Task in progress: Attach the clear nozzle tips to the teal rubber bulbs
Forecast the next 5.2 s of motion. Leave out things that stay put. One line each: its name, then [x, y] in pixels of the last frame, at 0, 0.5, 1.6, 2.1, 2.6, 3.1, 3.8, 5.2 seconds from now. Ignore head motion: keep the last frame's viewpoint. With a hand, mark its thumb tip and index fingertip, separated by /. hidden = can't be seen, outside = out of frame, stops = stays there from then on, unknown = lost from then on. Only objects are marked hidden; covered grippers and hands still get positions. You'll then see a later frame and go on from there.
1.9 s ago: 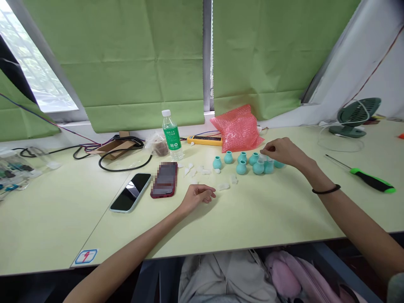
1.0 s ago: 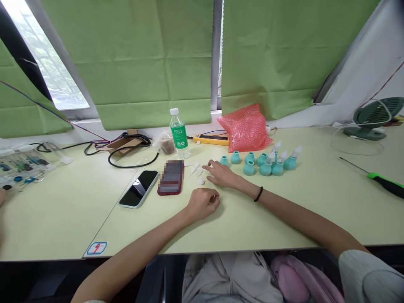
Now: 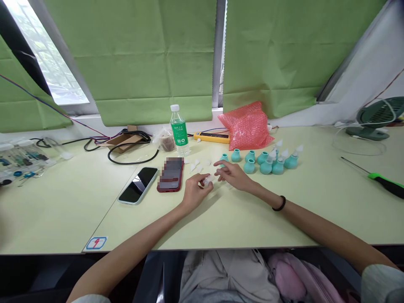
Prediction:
left hand: [212, 184]/[212, 177] [214, 190]/[214, 184] [213, 189]/[212, 185] [213, 190]/[212, 186] [213, 190]/[212, 185] [213, 190]/[212, 185] [213, 190]/[211, 186] [218, 188]/[217, 182]
right hand: [218, 172]/[213, 169] [219, 177]/[218, 179] [218, 186]/[211, 183] [217, 188]/[212, 187] [218, 186]/[212, 185] [219, 186]/[213, 186] [218, 187]/[212, 186] [219, 188]/[213, 182]

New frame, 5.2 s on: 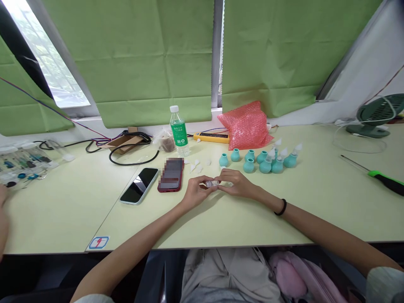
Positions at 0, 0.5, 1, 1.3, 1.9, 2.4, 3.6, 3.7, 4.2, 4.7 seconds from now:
teal rubber bulb: [249, 166] [249, 166] [248, 166] [249, 166] [233, 169] [225, 177] [227, 184] [227, 184] [227, 187] [227, 183]
right hand: [218, 187]/[213, 182] [220, 185]/[215, 180] [247, 163]/[246, 153] [252, 167]/[248, 160] [233, 174]/[233, 167] [223, 183]/[222, 175] [224, 188]/[223, 183] [223, 189]/[223, 184] [226, 198]/[222, 193] [223, 192]/[224, 187]

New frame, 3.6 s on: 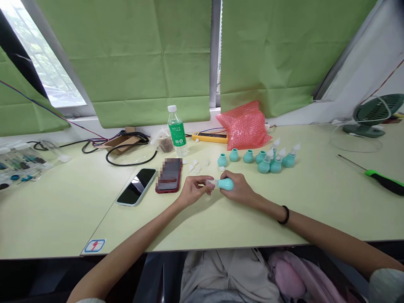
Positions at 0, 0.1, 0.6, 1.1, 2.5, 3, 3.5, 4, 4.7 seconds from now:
teal rubber bulb: [226, 184] [225, 184] [226, 187] [226, 184] [229, 180] [228, 183] [229, 185] [232, 179] [259, 169]
clear plastic nozzle: [213, 183] [213, 184] [214, 189] [215, 183] [217, 179] [216, 181] [216, 185] [217, 179] [262, 160]
white cone tip: hidden hidden hidden hidden [206, 177] [208, 180] [209, 185] [210, 179] [263, 154]
left hand: [214, 186]/[215, 181] [215, 187]/[216, 182] [218, 192]/[219, 186] [211, 185]/[212, 179] [209, 181]/[209, 175] [209, 183]/[210, 179] [211, 188]/[211, 183] [213, 183]/[212, 175] [217, 192]/[221, 185]
right hand: [223, 188]/[222, 184] [222, 190]/[221, 185] [224, 199]/[220, 194] [222, 192]/[222, 188] [227, 184]/[225, 181] [227, 186]/[224, 183] [227, 188]/[224, 185] [226, 184]/[222, 177] [259, 165]/[261, 162]

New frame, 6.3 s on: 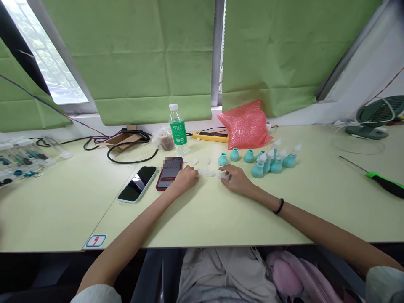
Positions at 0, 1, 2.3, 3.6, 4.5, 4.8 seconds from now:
clear plastic nozzle: [225, 176] [217, 180] [210, 176] [217, 182] stops
left hand: [197, 177]/[197, 177] [212, 179]/[212, 179] [207, 180]/[210, 173] [215, 188]/[216, 179] stops
right hand: [223, 179]/[219, 172] [219, 183]/[214, 178] [204, 205]/[199, 194] [222, 178]/[218, 177] [222, 183]/[217, 179] [223, 179]/[219, 176]

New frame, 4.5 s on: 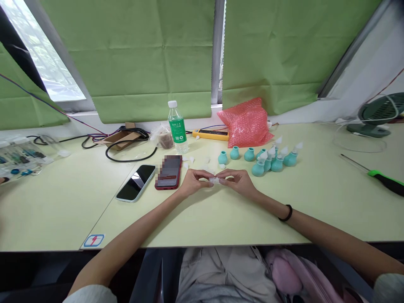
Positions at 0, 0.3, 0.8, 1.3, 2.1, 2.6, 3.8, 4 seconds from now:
teal rubber bulb: [222, 158] [222, 158] [222, 158] [222, 158] [224, 157] [207, 180] [207, 188] [208, 189]
clear plastic nozzle: [215, 180] [217, 180] [217, 182] [219, 181] [232, 167] [229, 173] [223, 189] [224, 188]
left hand: [214, 186]/[216, 178] [215, 185]/[217, 178] [217, 186]/[218, 179] [218, 186]/[219, 179] [226, 156]/[224, 151] [214, 180]/[213, 176] [219, 195]/[216, 186] [220, 196]/[217, 187]
right hand: [221, 181]/[217, 177] [223, 177]/[219, 174] [221, 178]/[218, 184] [222, 176]/[218, 182] [237, 165]/[232, 164] [231, 177]/[226, 171] [226, 193]/[220, 185] [227, 193]/[220, 186]

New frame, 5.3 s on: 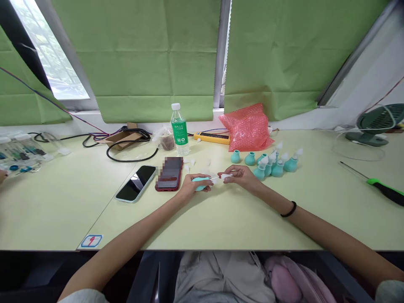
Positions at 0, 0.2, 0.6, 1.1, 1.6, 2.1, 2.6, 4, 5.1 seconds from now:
teal rubber bulb: [201, 183] [201, 183] [201, 184] [202, 183] [202, 182] [203, 183] [238, 167] stops
clear plastic nozzle: [215, 179] [215, 181] [215, 181] [216, 182] [217, 182] [217, 181] hidden [242, 159] [242, 159]
white cone tip: [225, 176] [223, 178] [221, 180] [222, 182] [222, 181] [222, 179] hidden [244, 154] [244, 154]
right hand: [226, 180]/[225, 175] [225, 183]/[227, 178] [225, 183]/[228, 180] [224, 183]/[227, 182] [224, 182]/[227, 183] [223, 178]/[224, 178] [236, 154]/[236, 152] [221, 177]/[215, 174] [219, 181]/[213, 176]

